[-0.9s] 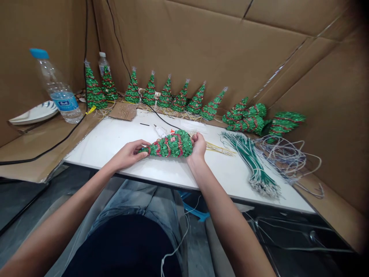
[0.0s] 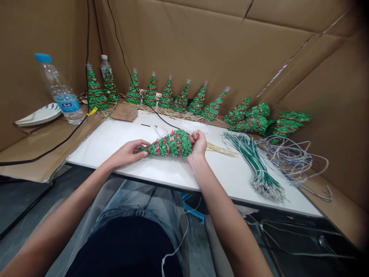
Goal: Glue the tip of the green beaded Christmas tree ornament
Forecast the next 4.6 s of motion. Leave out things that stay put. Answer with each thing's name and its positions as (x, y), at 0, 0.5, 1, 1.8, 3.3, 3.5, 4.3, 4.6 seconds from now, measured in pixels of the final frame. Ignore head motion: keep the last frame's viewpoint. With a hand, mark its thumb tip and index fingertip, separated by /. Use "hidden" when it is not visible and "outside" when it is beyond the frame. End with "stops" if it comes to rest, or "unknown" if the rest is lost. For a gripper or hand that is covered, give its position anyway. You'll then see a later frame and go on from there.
left hand: (149, 153)/(152, 147) (148, 154)/(155, 143) (148, 154)/(156, 144) (147, 154)/(152, 145) (148, 154)/(153, 144) (147, 154)/(153, 144) (153, 156)/(156, 143) (155, 155)/(157, 142)
right hand: (198, 129)/(196, 139) (189, 123)/(189, 130) (186, 126)/(188, 134) (192, 122)/(191, 134) (194, 119)/(192, 131) (194, 119)/(193, 131) (191, 127)/(190, 132) (190, 130)/(190, 132)

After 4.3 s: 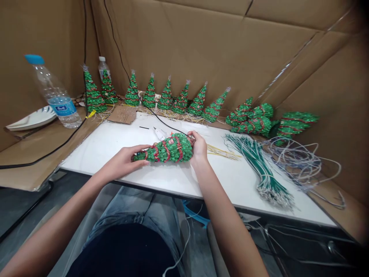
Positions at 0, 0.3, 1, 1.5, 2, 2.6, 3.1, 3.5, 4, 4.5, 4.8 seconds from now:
green beaded Christmas tree ornament: (169, 150) (170, 150) (157, 146) (155, 142) stops
white hot glue gun with red trigger: (161, 135) (161, 135) (172, 134) (177, 133) (181, 108) (190, 117) (179, 142) (176, 144) stops
left hand: (150, 162)/(153, 147) (152, 160)/(155, 146) (142, 155)/(143, 142) (143, 153)/(142, 141) (143, 155)/(144, 144) stops
right hand: (191, 129)/(190, 135) (190, 133)/(189, 135) (198, 134)/(193, 130) (184, 136)/(178, 131) (187, 126)/(186, 120) (177, 137)/(183, 140) (175, 152)/(186, 150) unknown

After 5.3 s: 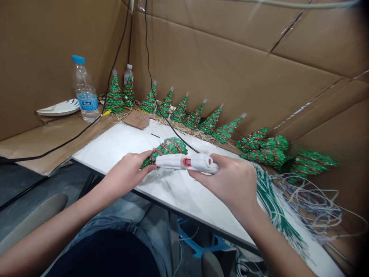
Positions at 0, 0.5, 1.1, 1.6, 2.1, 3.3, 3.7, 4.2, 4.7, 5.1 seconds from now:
white hot glue gun with red trigger: (189, 162) (191, 162) (201, 156) (208, 157) (196, 153) (192, 150) stops
thin yellow wire with LED tip: hidden hidden hidden hidden hidden (209, 162) (213, 164) (228, 156) (233, 145) (221, 144)
left hand: (154, 165)/(157, 154) (154, 164)/(156, 153) (148, 160)/(149, 151) (145, 157)/(147, 150) (147, 158)/(148, 148) stops
right hand: (190, 164)/(204, 167) (192, 163)/(206, 165) (200, 158)/(214, 160) (218, 158)/(220, 154) (206, 156)/(208, 149) (214, 169)/(209, 165) (218, 167)/(215, 169) (230, 158)/(229, 159) (234, 149)/(233, 150) (224, 148)/(223, 150)

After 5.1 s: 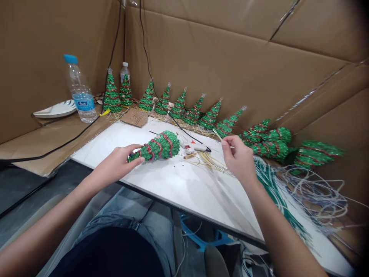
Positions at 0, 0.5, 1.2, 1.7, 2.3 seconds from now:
thin yellow wire with LED tip: (220, 138) (215, 141) (217, 141) (239, 127) (208, 150)
right hand: (223, 142)/(222, 144) (218, 146)/(217, 147) (219, 146)/(218, 148) (244, 133)/(238, 133) (213, 150)/(212, 153)

